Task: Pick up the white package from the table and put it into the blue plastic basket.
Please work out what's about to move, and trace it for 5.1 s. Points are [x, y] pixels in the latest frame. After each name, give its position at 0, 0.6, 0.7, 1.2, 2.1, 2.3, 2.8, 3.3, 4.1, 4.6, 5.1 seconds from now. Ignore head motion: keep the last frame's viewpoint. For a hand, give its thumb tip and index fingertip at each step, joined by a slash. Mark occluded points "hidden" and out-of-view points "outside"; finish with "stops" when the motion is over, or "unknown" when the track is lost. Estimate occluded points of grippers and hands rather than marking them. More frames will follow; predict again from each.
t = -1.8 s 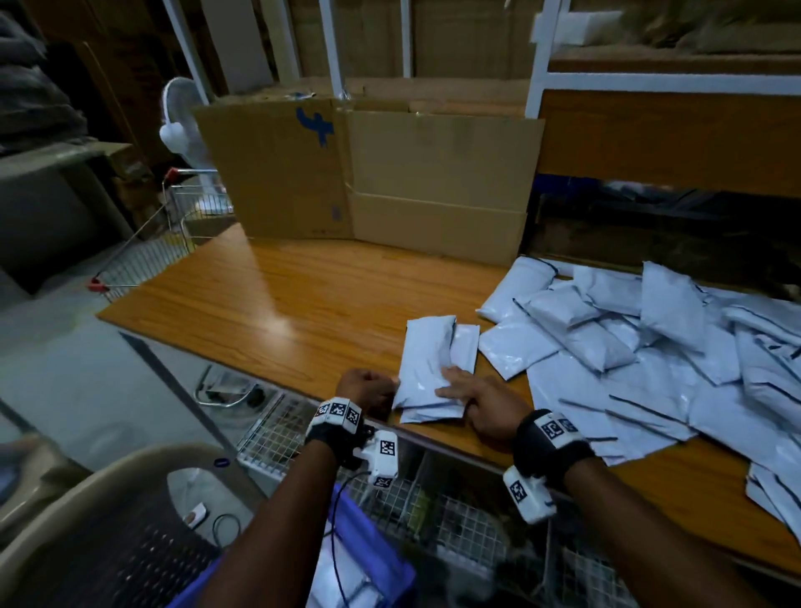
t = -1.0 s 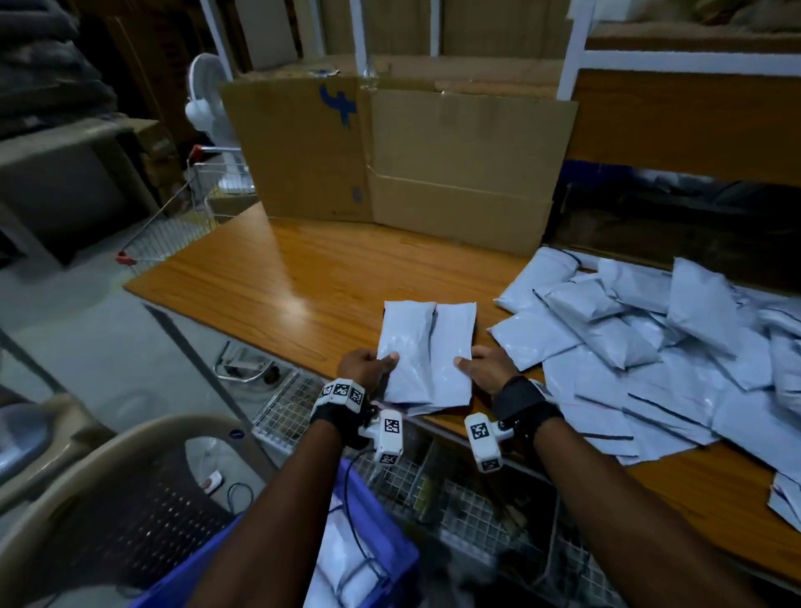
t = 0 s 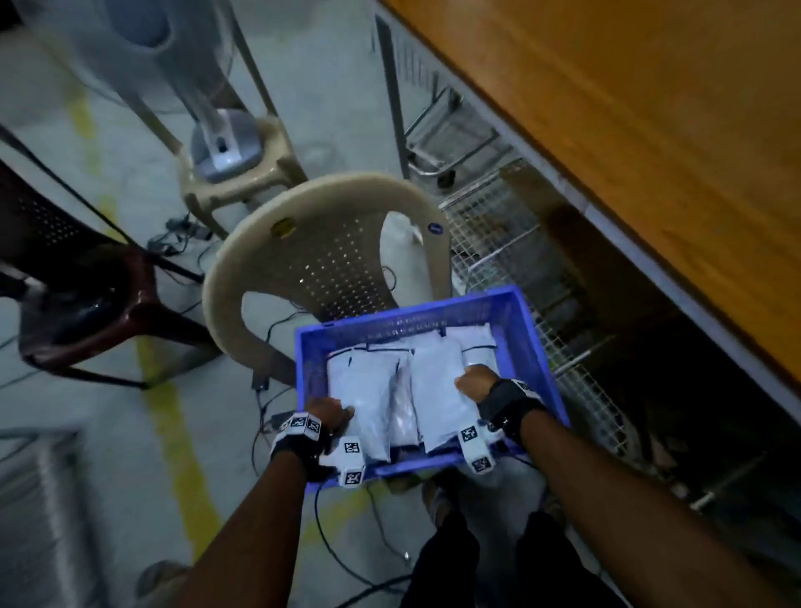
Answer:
white package: [365, 401] [348, 388] [348, 385] [343, 382] [354, 382] stops
white package: [441, 391] [399, 387] [399, 386] [387, 387] hidden hidden hidden hidden hidden hidden hidden
white package: outside outside outside outside outside outside outside outside outside outside [686, 212]
left hand: [345, 391]/[343, 395] [350, 393]/[341, 373] [360, 396]/[357, 372] [356, 412]/[355, 371] [620, 247]/[616, 253] outside outside outside outside [790, 213]/[738, 229] [663, 222]/[638, 231]
right hand: [461, 382]/[461, 382] [415, 384]/[427, 383] [416, 385]/[427, 380] [401, 393]/[409, 389] [774, 273]/[766, 287] outside outside outside outside outside outside

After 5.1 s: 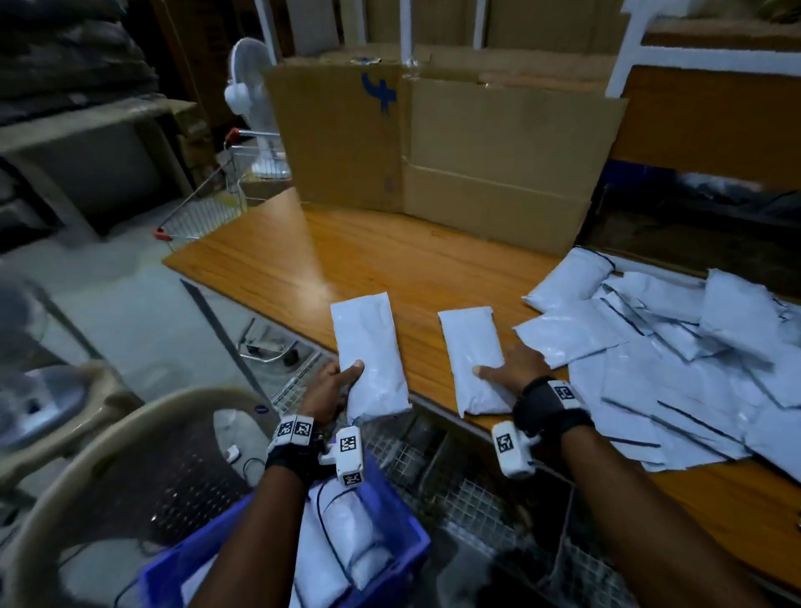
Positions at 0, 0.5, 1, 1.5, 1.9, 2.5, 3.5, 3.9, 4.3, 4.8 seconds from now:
white package: [369, 356] [254, 527] [286, 552] [293, 552] [295, 553] [294, 535] stops
white package: [474, 360] [329, 458] [344, 521] [341, 520] [341, 520] [345, 513] stops
flat white package with black stripe: [569, 332] [569, 332] [569, 332] [569, 332] [569, 332] [569, 332] [556, 337] [495, 347] [464, 369] [457, 368]
left hand: [365, 364]/[364, 370] [246, 539]/[257, 541] [281, 560]/[273, 583] [297, 559]/[269, 546] [316, 574]/[297, 534] [317, 480]/[305, 479] [478, 332]/[470, 333] [440, 344]/[430, 347] [452, 358]/[433, 359] [454, 350]/[424, 361]
right hand: [473, 365]/[502, 353] [334, 460]/[366, 458] [354, 524]/[372, 507] [350, 523]/[363, 518] [353, 524]/[367, 514] [354, 452]/[365, 450] [554, 334]/[584, 313] [486, 363]/[493, 342] [504, 327]/[494, 323] [520, 314]/[530, 287]

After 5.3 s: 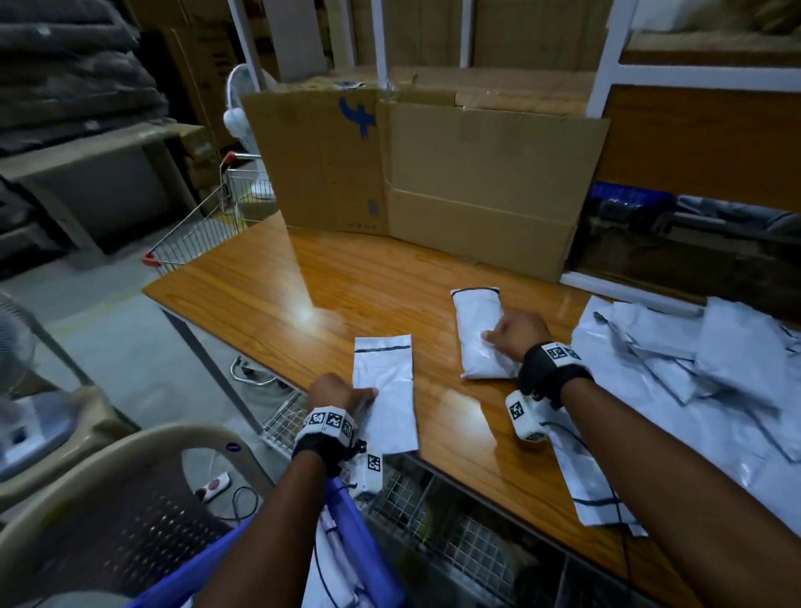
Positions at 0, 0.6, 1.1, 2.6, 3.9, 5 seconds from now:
flat white package with black stripe: [384, 392] [360, 401] [319, 421] outside outside outside
plump white package: [481, 332] [453, 350] [407, 371] outside outside hidden
left hand: [378, 388]/[351, 399] [362, 403]/[336, 416] [315, 420]/[315, 429] outside outside [418, 434]/[414, 429]
right hand: [480, 333]/[498, 339] [433, 373]/[462, 353] [407, 382]/[415, 384] outside outside/[241, 598] [508, 442]/[515, 435]

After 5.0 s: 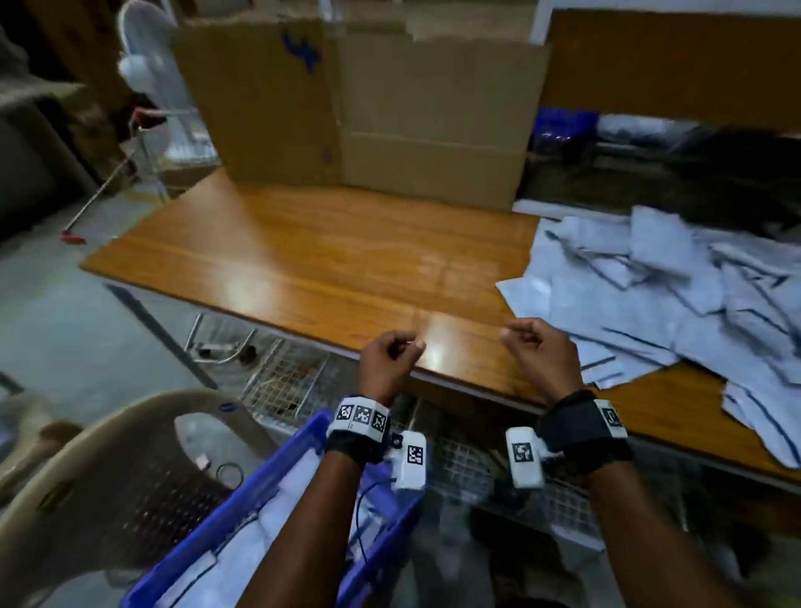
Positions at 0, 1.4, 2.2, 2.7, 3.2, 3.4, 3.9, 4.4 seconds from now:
flat white package with black stripe: [538, 307] [485, 349] [475, 354] [461, 354] [442, 350] [427, 351] [372, 380] [259, 460]
flat glossy white package: [588, 305] [588, 305] [529, 305] [494, 314] [478, 313] [469, 318] [404, 340] [314, 391]
left hand: [421, 344]/[414, 343] [434, 335]/[422, 338] [432, 334]/[424, 343] [444, 339]/[409, 338] [424, 336]/[394, 344] [411, 342]/[375, 349] [352, 377]/[344, 384] [241, 472]/[245, 487]
right hand: [501, 333]/[504, 327] [465, 378]/[457, 348] [531, 350]/[526, 322] [498, 316]/[522, 296] [483, 325]/[503, 300] [475, 318]/[485, 321] [409, 338]/[413, 338] [325, 389]/[329, 385]

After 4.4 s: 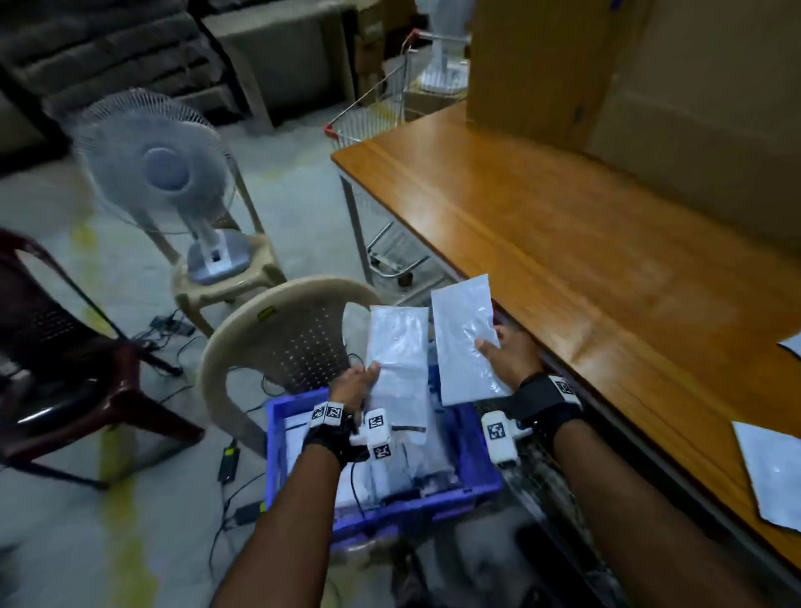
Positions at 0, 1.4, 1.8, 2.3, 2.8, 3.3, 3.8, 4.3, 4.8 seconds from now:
flat white package with black stripe: [398, 369] [315, 448] [311, 448] stops
flat glossy white package: [467, 338] [370, 426] [375, 424] [372, 421] [382, 402] stops
flat glossy white package: [770, 474] [770, 474] [770, 474] [770, 474] [770, 474] [770, 474] [731, 462] [634, 398] [601, 358]
left hand: [380, 369]/[375, 381] [318, 446]/[296, 438] [334, 460]/[323, 437] [333, 452]/[323, 432] [356, 424]/[348, 421] [516, 342]/[517, 345] [655, 372]/[655, 370] [702, 380]/[644, 383] [664, 373]/[631, 356]
right hand: [477, 343]/[481, 341] [396, 437]/[401, 441] [406, 434]/[412, 436] [394, 438]/[406, 421] [413, 414]/[419, 409] [614, 340]/[612, 345] [799, 471]/[800, 484] [770, 440]/[758, 422] outside

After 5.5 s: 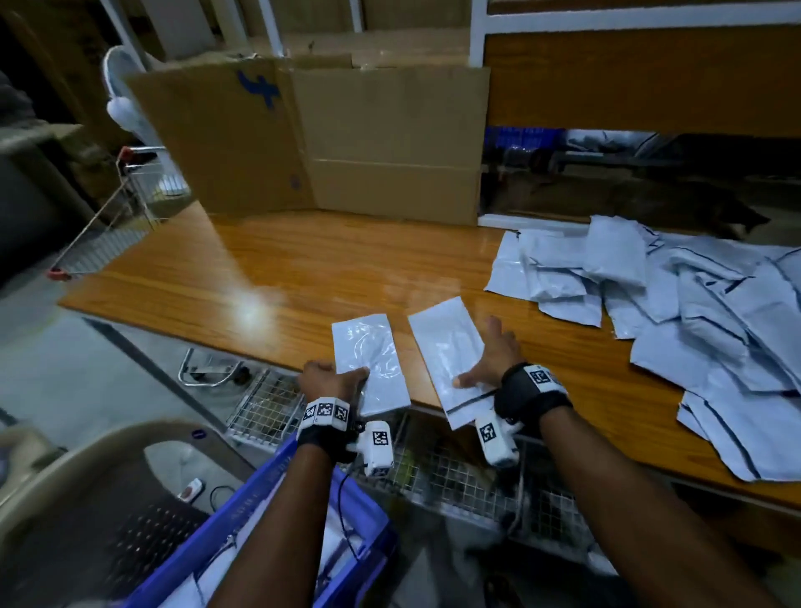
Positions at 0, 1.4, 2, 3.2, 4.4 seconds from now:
flat glossy white package: [370, 364] [240, 585] [267, 548] [274, 532] [250, 524]
flat white package with black stripe: [453, 357] [306, 497] [307, 483] [322, 480] hidden
left hand: [366, 370]/[336, 370] [220, 599]/outside [257, 563]/[252, 585] [277, 524]/[275, 522] [321, 399]/[324, 407]
right hand: [454, 381]/[490, 318] [318, 499]/[327, 491] [322, 488]/[328, 480] [331, 479]/[339, 478] [382, 378]/[384, 379]

